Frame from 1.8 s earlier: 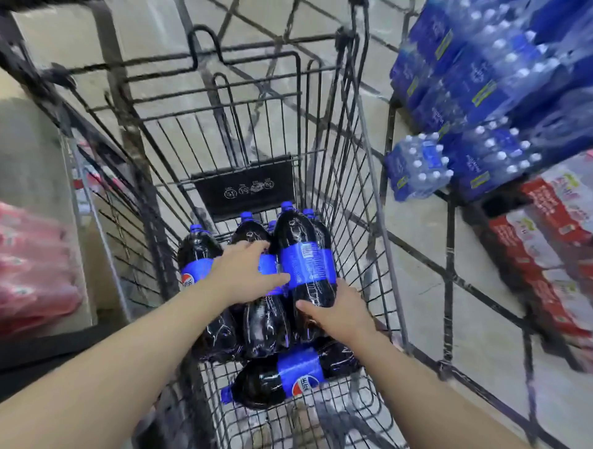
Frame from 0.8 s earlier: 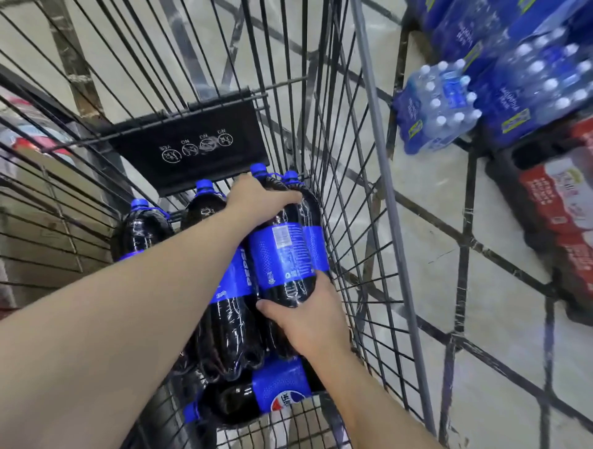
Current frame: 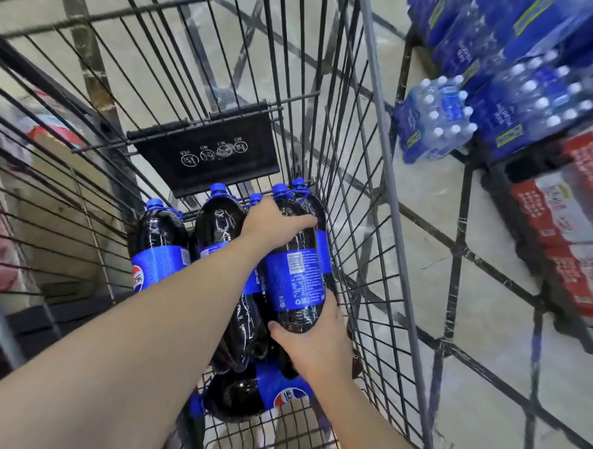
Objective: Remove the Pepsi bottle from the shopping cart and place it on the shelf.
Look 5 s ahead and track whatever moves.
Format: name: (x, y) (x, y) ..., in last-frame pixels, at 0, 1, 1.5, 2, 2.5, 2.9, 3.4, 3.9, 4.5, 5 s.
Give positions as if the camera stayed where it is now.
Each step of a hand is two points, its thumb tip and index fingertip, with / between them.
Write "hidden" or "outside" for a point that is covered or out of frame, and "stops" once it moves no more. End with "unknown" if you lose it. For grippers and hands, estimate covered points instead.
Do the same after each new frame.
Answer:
large Pepsi bottle with blue label: (294, 273) outside hidden hidden hidden hidden hidden hidden hidden hidden
right hand: (271, 325)/(324, 284) outside unknown

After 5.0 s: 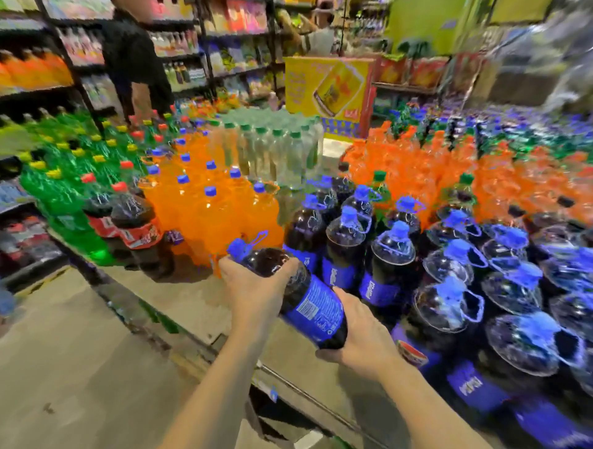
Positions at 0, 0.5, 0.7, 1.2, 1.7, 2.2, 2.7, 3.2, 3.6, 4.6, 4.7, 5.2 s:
large Pepsi bottle with blue label: (298, 298) (325, 291) (335, 304) (355, 304) (373, 310) (371, 312) (367, 312) (368, 306) (368, 306) hidden hidden hidden
left hand: (297, 258)/(244, 253) (339, 275)/(298, 250) (348, 292)/(315, 261) (374, 293)/(354, 251) (392, 309)/(380, 258) (394, 310)/(388, 260) (386, 316)/(381, 256) (489, 410)/(501, 339) outside unknown
right hand: (314, 351)/(334, 282) (322, 335)/(351, 295) (325, 343)/(354, 306) (339, 337)/(368, 316) (350, 323)/(365, 314) (355, 359)/(387, 355) (401, 421)/(477, 417) outside unknown

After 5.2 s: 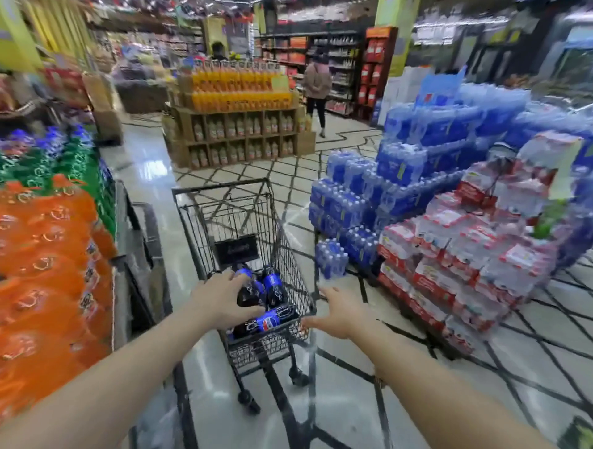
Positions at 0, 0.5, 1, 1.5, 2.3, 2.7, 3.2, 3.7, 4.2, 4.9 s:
large Pepsi bottle with blue label: (246, 287) (246, 287) (246, 287) (246, 287) (246, 287) (243, 287) (243, 273) (242, 239) (253, 208) (229, 248)
left hand: (267, 308)/(251, 274) (256, 280)/(234, 264) (244, 242)/(231, 235) (239, 254)/(228, 252) (250, 259)/(230, 270) (248, 261)/(234, 270) (240, 246)/(231, 259) (234, 208)/(222, 222) (242, 172)/(221, 185) (203, 202)/(158, 226)
right hand: (298, 322)/(319, 288) (288, 288)/(300, 266) (262, 256)/(278, 247) (250, 267)/(264, 264) (234, 284)/(259, 283) (237, 287)/(253, 288) (248, 281)/(258, 268) (246, 256)/(260, 234) (270, 237)/(274, 201) (266, 285)/(244, 220)

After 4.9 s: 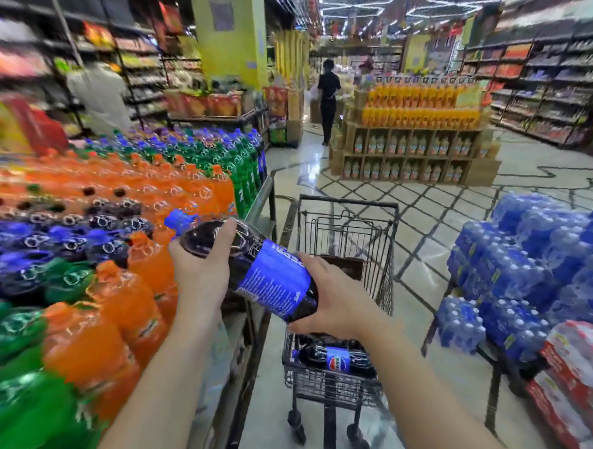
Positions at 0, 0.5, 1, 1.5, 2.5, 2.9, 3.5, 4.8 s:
large Pepsi bottle with blue label: (259, 270) outside hidden outside outside outside outside outside
left hand: (235, 216)/(204, 226) outside unknown
right hand: (286, 327)/(295, 246) outside/(32, 346) outside outside outside outside outside outside

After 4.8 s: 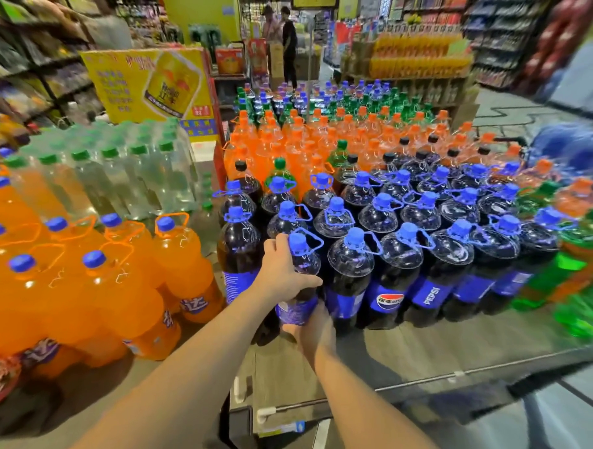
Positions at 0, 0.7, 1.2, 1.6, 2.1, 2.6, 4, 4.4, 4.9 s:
large Pepsi bottle with blue label: (298, 287) (297, 303) (297, 303) hidden hidden hidden hidden hidden hidden
left hand: (321, 279)/(287, 238) (316, 285)/(300, 226) (428, 322)/(421, 250) outside outside outside outside (590, 192)/(560, 181) (555, 227)/(520, 231)
right hand: (281, 327)/(306, 301) (326, 340)/(354, 304) (481, 370)/(524, 313) outside outside outside outside outside (567, 234)/(546, 224)

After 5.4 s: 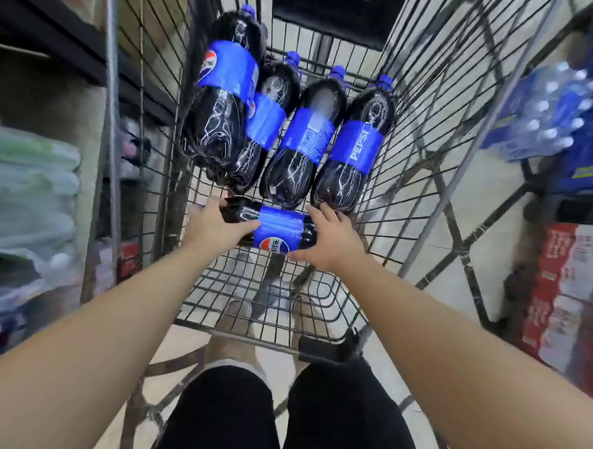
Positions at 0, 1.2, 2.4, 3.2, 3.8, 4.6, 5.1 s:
large Pepsi bottle with blue label: (273, 229) (261, 243) hidden hidden hidden hidden hidden
left hand: (260, 226)/(223, 207) (239, 196)/(223, 207) unknown
right hand: (287, 255)/(311, 204) (274, 299)/(298, 237) unknown

